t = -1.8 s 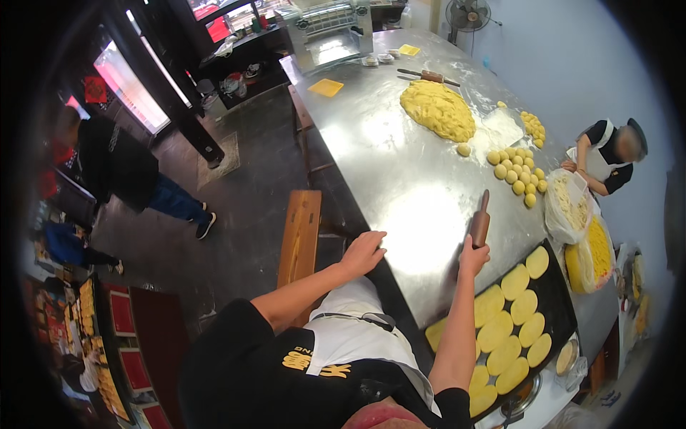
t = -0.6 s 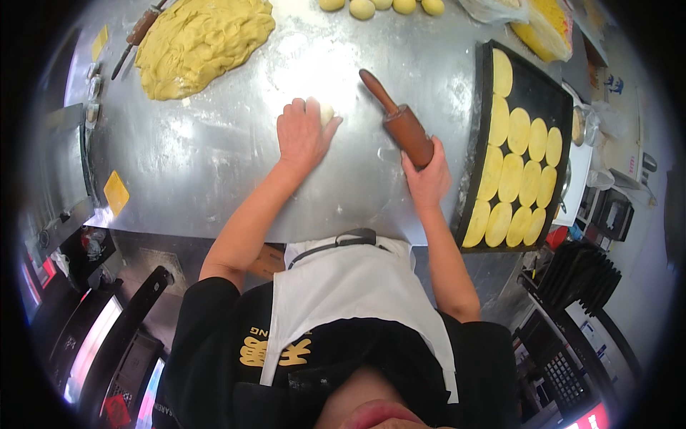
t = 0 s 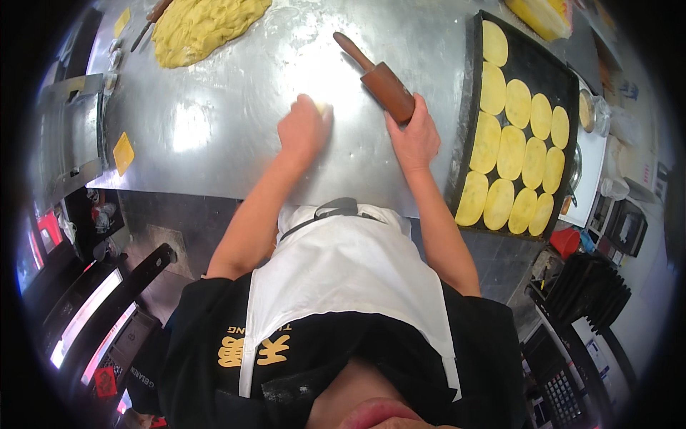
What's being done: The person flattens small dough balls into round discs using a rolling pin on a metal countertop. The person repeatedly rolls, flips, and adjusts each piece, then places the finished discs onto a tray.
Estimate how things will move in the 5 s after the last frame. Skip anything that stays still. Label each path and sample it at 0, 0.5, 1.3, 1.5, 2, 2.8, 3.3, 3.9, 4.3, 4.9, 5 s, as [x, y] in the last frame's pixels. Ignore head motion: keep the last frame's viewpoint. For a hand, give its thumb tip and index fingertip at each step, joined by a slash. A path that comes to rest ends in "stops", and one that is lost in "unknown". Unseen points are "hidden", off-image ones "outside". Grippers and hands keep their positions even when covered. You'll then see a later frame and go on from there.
dark wooden rolling pin: [389, 93] [386, 94] [389, 89] [378, 85] [327, 139] [407, 88] [405, 104] [406, 101] [399, 95] [390, 100] [389, 98]
small yellow dough piece: [316, 110] [312, 124] [316, 127] [317, 128] [319, 130] [320, 138] [277, 6] [316, 117] [318, 124] [321, 139] [320, 139]
left hand: [331, 109]/[306, 109] [325, 121]/[303, 127] [350, 119]/[314, 89] [321, 115]/[295, 91] [286, 117]/[278, 130] [324, 116]/[317, 102] [306, 18]/outside [330, 161]/[333, 125] [342, 118]/[316, 86] [338, 135]/[316, 104] [340, 133]/[316, 101]
right hand: [389, 114]/[418, 94] [386, 116]/[412, 93] [387, 112]/[414, 90] [376, 119]/[400, 92] [331, 144]/[343, 114] [409, 99]/[420, 95] [407, 118]/[429, 108] [404, 117]/[430, 109] [397, 111]/[423, 102] [387, 117]/[416, 101] [387, 117]/[418, 101]

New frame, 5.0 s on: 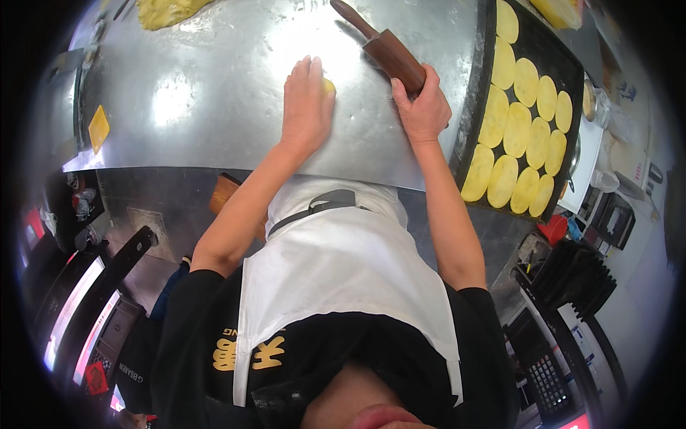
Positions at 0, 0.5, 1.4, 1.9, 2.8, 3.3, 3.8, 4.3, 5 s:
dark wooden rolling pin: [396, 61] [394, 61] [335, 99] [426, 79] [422, 81] [410, 79] [332, 64] [340, 107] [424, 74]
small yellow dough piece: [320, 94] [317, 91] [317, 91] [330, 96] [334, 82] [334, 93] [331, 85] [331, 85] [316, 73]
left hand: [340, 93]/[315, 57] [314, 78]/[294, 50] [292, 75]/[277, 90] [339, 84]/[329, 63] [332, 111]/[342, 94] [361, 96]/[339, 57] [291, 46]/[276, 66] [295, 88]/[283, 103] [327, 95]/[320, 67]
right hand: [392, 80]/[425, 67] [388, 84]/[419, 64] [342, 97]/[360, 79] [440, 89]/[435, 90] [418, 95]/[437, 95] [399, 104]/[432, 88] [354, 51]/[365, 47] [347, 116]/[365, 91] [435, 85]/[444, 85]

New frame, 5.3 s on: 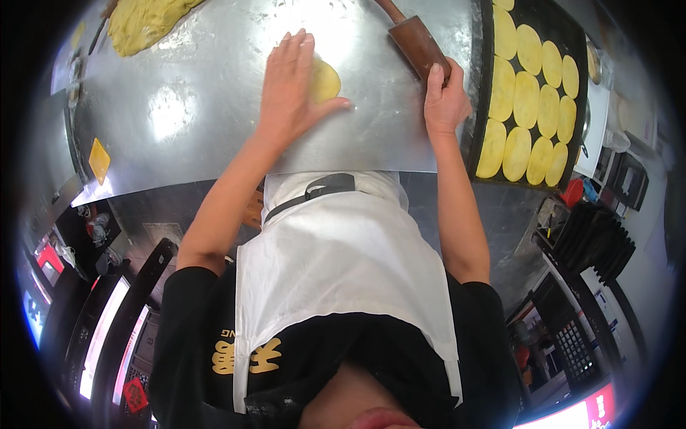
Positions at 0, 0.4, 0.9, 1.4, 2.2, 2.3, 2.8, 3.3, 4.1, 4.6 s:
dark wooden rolling pin: [419, 49] [419, 45] [312, 86] [319, 54] [429, 48] [427, 48] [422, 45] [406, 40] [337, 97] [335, 88]
small yellow dough piece: [317, 83] [304, 76] [310, 74] [310, 74] outside outside [324, 70] [331, 71] [328, 66] [328, 66]
left hand: [344, 93]/[317, 40] [366, 91]/[353, 50] [253, 47]/[254, 58] [257, 28]/[252, 46] outside outside [339, 109]/[342, 92] [355, 73]/[321, 37] [291, 79]/[282, 93] [291, 77]/[277, 92]
right hand: [431, 64]/[445, 59] [433, 61]/[445, 57] [323, 108]/[339, 73] [335, 45]/[356, 28] [437, 60]/[448, 58] [435, 61]/[447, 57] [428, 59]/[445, 55] [406, 52]/[430, 44] [343, 92]/[354, 69] [348, 80]/[362, 66]

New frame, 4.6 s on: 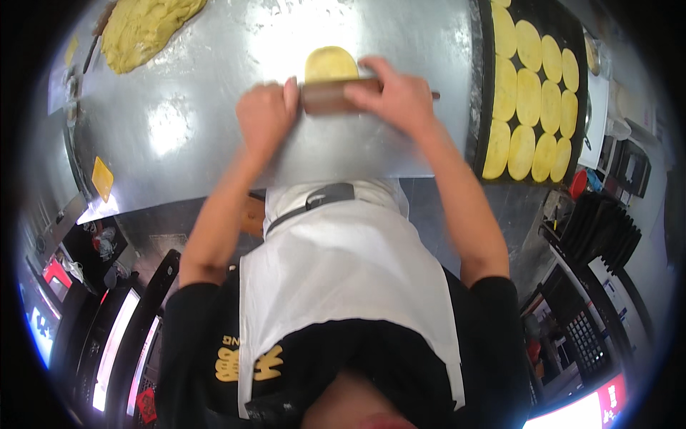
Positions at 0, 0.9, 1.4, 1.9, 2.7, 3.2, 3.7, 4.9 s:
dark wooden rolling pin: [339, 97] [413, 51] [414, 52] [413, 46] [344, 88] [376, 91] [420, 68] [418, 64]
small yellow dough piece: [331, 74] [340, 96] [341, 96] [340, 87] [346, 108] [346, 108] [329, 105] [329, 108]
left hand: [294, 87]/[281, 102] [343, 129]/[345, 108] [337, 72]/[333, 58] [390, 86]/[346, 45] [293, 87]/[286, 111] [293, 70]/[289, 83] [312, 93]/[299, 88] [322, 86]/[305, 68]
right hand: [353, 88]/[365, 73] [436, 60]/[436, 59] [437, 59]/[437, 57] [436, 56]/[435, 56] [357, 75]/[360, 53] [398, 72]/[402, 68] [432, 82]/[444, 74] [441, 74]/[433, 75]

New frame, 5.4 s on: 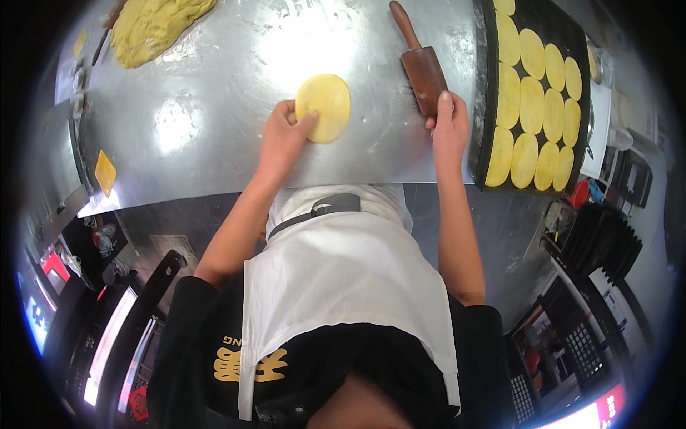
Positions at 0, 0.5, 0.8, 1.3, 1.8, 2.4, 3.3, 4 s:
dark wooden rolling pin: [426, 82] [360, 101] [406, 96] [375, 78] [332, 118] [336, 132] outside outside
left hand: [308, 106]/[294, 100] [300, 105]/[285, 83] [350, 95]/[307, 60] [270, 97]/[251, 78] [285, 105]/[274, 122] [283, 108]/[279, 112] [325, 125]/[288, 113] [325, 124]/[288, 112]
right hand: [443, 92]/[439, 91] [365, 118]/[367, 108] [400, 121]/[430, 93] [385, 108]/[401, 73] [339, 124]/[350, 89] [347, 126]/[361, 109] [355, 7]/outside [313, 33]/[322, 6]

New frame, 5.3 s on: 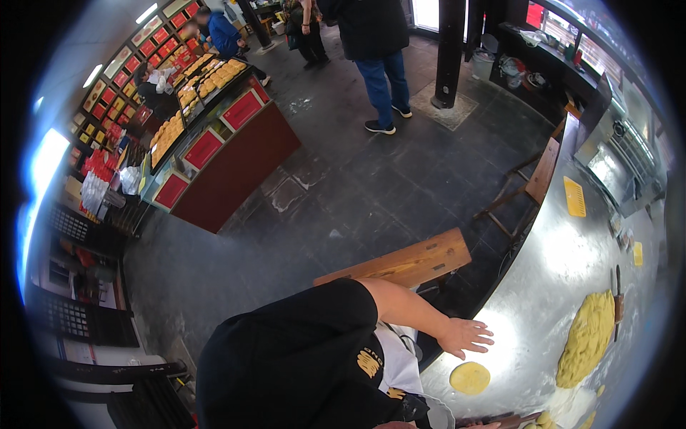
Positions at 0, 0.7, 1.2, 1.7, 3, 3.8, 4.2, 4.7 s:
dark wooden rolling pin: [504, 421] [506, 422] [495, 423] [459, 426] [444, 427] [466, 407] [472, 386] [462, 379]
left hand: [462, 360]/[486, 350] [461, 359]/[486, 350] [453, 352]/[472, 344] [474, 380]/[486, 380] [471, 390]/[476, 397] [518, 376]/[523, 375] [500, 368]/[497, 353] [492, 361]/[489, 350]
right hand: [508, 394]/[511, 399] [506, 402]/[510, 404] [501, 417]/[501, 418] [456, 423]/[447, 428] [443, 420]/[430, 428] [456, 407]/[461, 420] [466, 386]/[473, 402] [453, 376]/[461, 395]

